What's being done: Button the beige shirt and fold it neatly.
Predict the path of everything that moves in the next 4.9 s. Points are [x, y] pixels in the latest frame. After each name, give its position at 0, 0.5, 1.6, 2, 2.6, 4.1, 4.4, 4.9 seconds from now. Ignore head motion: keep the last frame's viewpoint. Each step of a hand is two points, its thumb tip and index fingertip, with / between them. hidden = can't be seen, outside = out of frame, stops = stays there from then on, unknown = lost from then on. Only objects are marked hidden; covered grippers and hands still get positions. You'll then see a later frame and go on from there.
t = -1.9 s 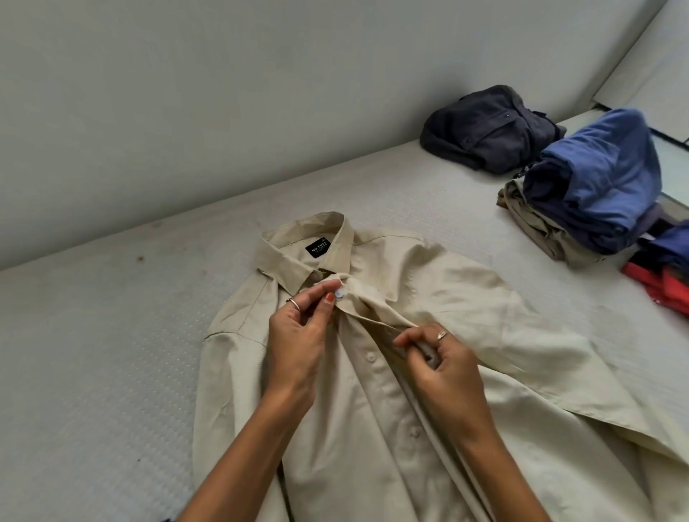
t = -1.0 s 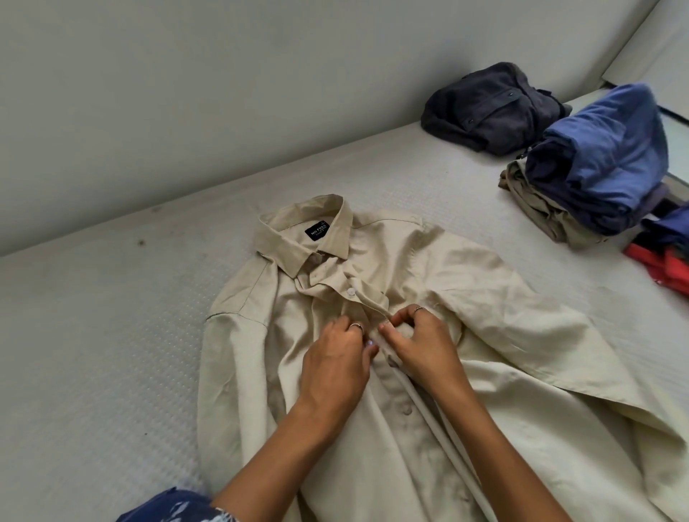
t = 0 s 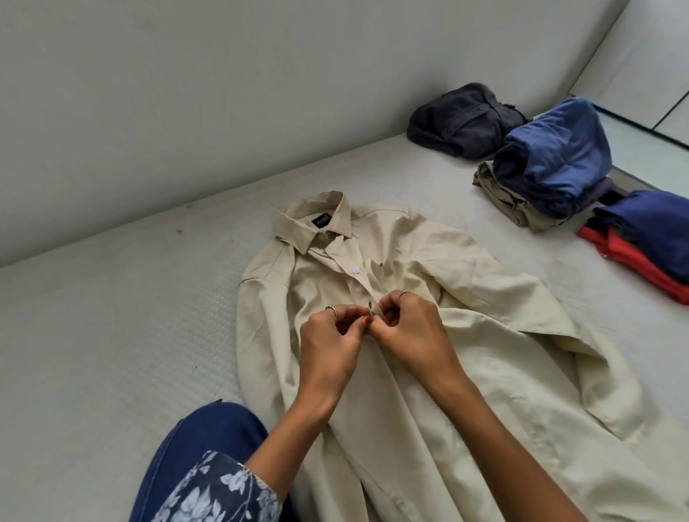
beige long-sleeved shirt: [409, 371] [406, 367] [401, 364] [407, 361] [425, 352] [427, 382] [426, 384] [424, 377]
left hand: [367, 317]/[370, 308] [362, 318]/[366, 312] [358, 306]/[351, 300] [371, 279]/[352, 267] [403, 331]/[398, 321] [403, 373]/[402, 369] [401, 375]/[404, 372] [396, 368]/[396, 360]
right hand: [371, 317]/[377, 319] [366, 318]/[367, 316] [360, 308]/[362, 309] [398, 299]/[406, 295] [409, 330]/[405, 327] [408, 375]/[410, 376] [405, 373]/[406, 374] [404, 363]/[400, 367]

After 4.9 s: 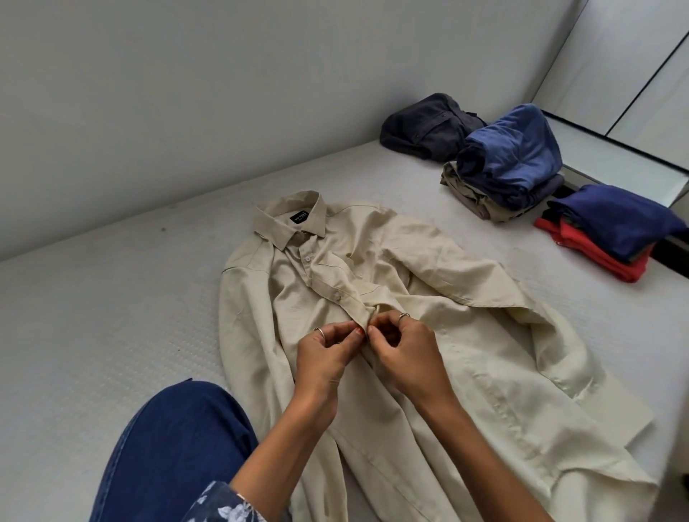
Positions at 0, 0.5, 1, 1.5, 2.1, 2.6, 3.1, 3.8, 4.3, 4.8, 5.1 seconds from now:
beige long-sleeved shirt: [388, 339] [383, 336] [393, 335] [403, 337] [407, 337] [408, 352] [400, 367] [395, 375] stops
left hand: [364, 333]/[363, 326] [362, 323]/[360, 324] [373, 294]/[356, 287] [381, 317]/[373, 311] [390, 362]/[392, 361] [395, 393]/[401, 402] [398, 438]/[405, 435] [409, 433]/[413, 430] [412, 422]/[419, 421] [406, 425]/[417, 422] [401, 429]/[397, 414]
right hand: [370, 328]/[366, 330] [360, 325]/[361, 327] [392, 301]/[392, 302] [408, 356]/[403, 352] [416, 352]/[415, 359] [433, 388]/[439, 402] [437, 430]/[441, 432] [421, 427]/[426, 437] [408, 424]/[419, 436] [408, 432]/[413, 431] [406, 433]/[404, 432]

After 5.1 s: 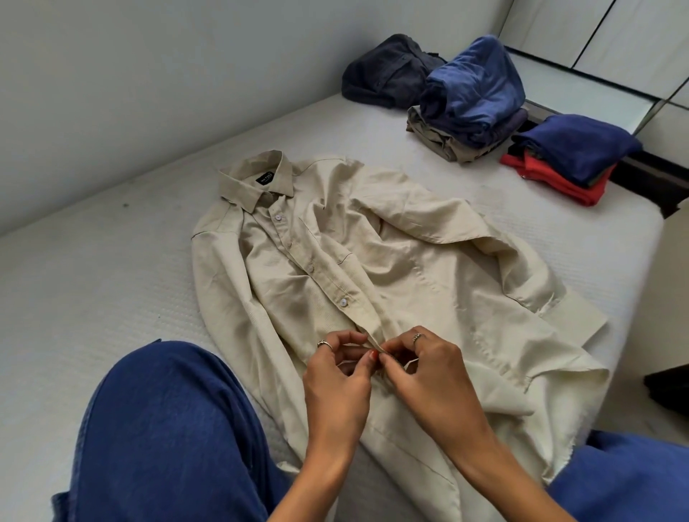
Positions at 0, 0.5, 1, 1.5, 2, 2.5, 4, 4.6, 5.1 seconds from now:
beige long-sleeved shirt: [364, 307] [364, 304] [366, 300] [361, 276] [363, 262] [370, 274] [374, 281] stops
left hand: [374, 352]/[369, 338] [367, 345]/[354, 339] [368, 324]/[352, 322] [350, 216]/[340, 214] [354, 201]/[355, 191] [386, 290]/[377, 277] [381, 308]/[381, 287] [337, 297]/[340, 286] [419, 310]/[425, 304]
right hand: [379, 354]/[376, 353] [370, 344]/[369, 348] [371, 330]/[370, 329] [365, 271]/[371, 261] [402, 249]/[387, 246] [412, 292]/[415, 274] [384, 305]/[394, 315] [424, 292]/[436, 312] [420, 299]/[417, 315]

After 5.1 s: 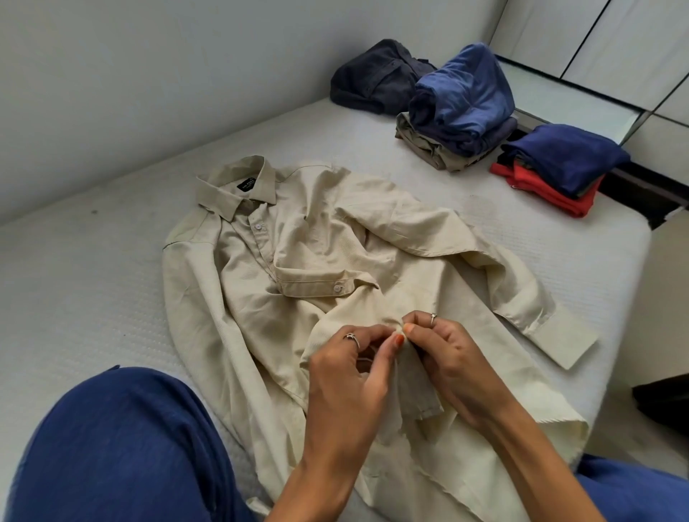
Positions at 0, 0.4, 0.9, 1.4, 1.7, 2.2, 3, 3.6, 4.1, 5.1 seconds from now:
beige long-sleeved shirt: [355, 301] [355, 306] [353, 309] [353, 309] [352, 310] [353, 310] [352, 307] [339, 295] [312, 276] outside
left hand: [400, 335]/[406, 329] [358, 333]/[366, 339] [365, 352]/[373, 356] [368, 358]/[374, 353] [367, 363]/[373, 362] [368, 360]/[371, 355] [365, 335]/[354, 309] [245, 236]/[248, 242] [207, 226]/[180, 236] unknown
right hand: [402, 323]/[398, 341] [380, 358]/[387, 321] [389, 361]/[388, 353] [372, 368]/[377, 367] [370, 370]/[371, 367] [372, 365]/[368, 364] [369, 341]/[370, 345] [397, 268]/[400, 279] [309, 162]/[325, 143] outside

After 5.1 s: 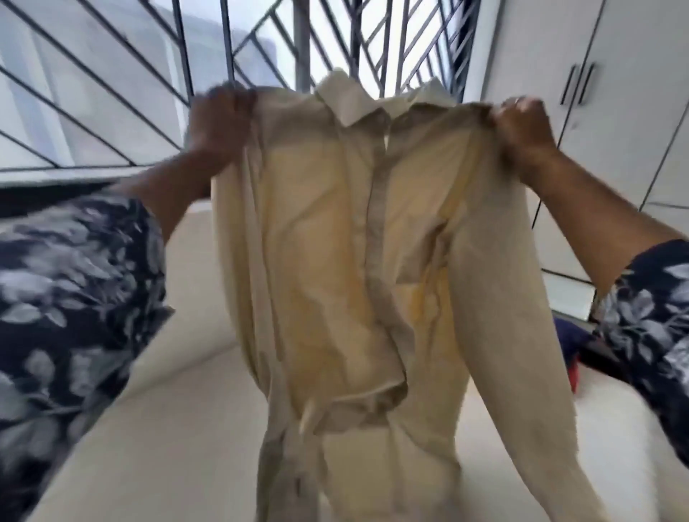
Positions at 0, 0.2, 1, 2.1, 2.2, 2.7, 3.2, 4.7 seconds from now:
beige long-sleeved shirt: [371, 291] [377, 174] [339, 267] [387, 273] [391, 273] [432, 274] [414, 255] [381, 316]
left hand: [243, 93]/[244, 103] outside outside [370, 101]/[335, 86] [378, 95]/[345, 85] [380, 69]/[407, 53] [219, 21]/outside [241, 152]/[226, 168]
right hand: [489, 107]/[483, 122] [520, 22]/[536, 33] outside/[520, 24] [386, 31]/[361, 50] [434, 5]/[406, 9] [409, 78]/[409, 105] outside [548, 120]/[552, 142]

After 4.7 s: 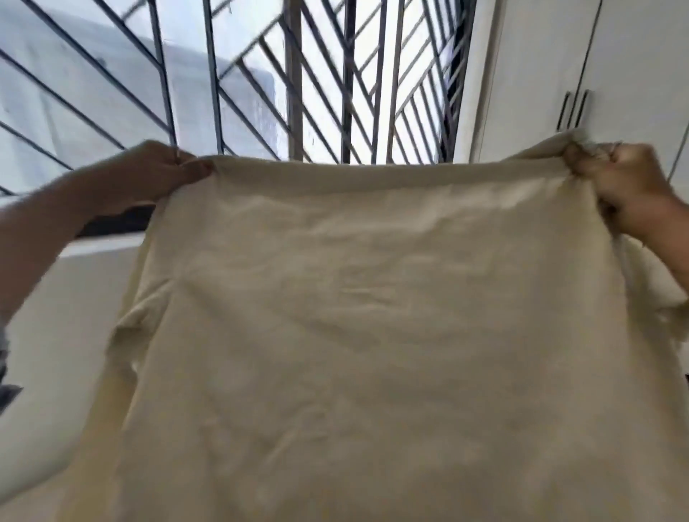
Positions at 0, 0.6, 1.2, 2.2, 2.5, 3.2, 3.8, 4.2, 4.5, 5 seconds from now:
beige long-sleeved shirt: [377, 377] [366, 475] [363, 484] [350, 492] [335, 502] outside [412, 509] [427, 509] [437, 509] outside
left hand: [211, 178]/[197, 196] [275, 340]/[266, 353] [193, 423]/[168, 421] [162, 465]/[153, 481] [144, 446]/[144, 467] outside outside unknown
right hand: [568, 140]/[574, 166] [443, 350]/[453, 363] [429, 377]/[434, 368] [120, 517]/[154, 452] [199, 359]/[199, 364] [289, 273]/[282, 276] [394, 254]/[386, 256] unknown

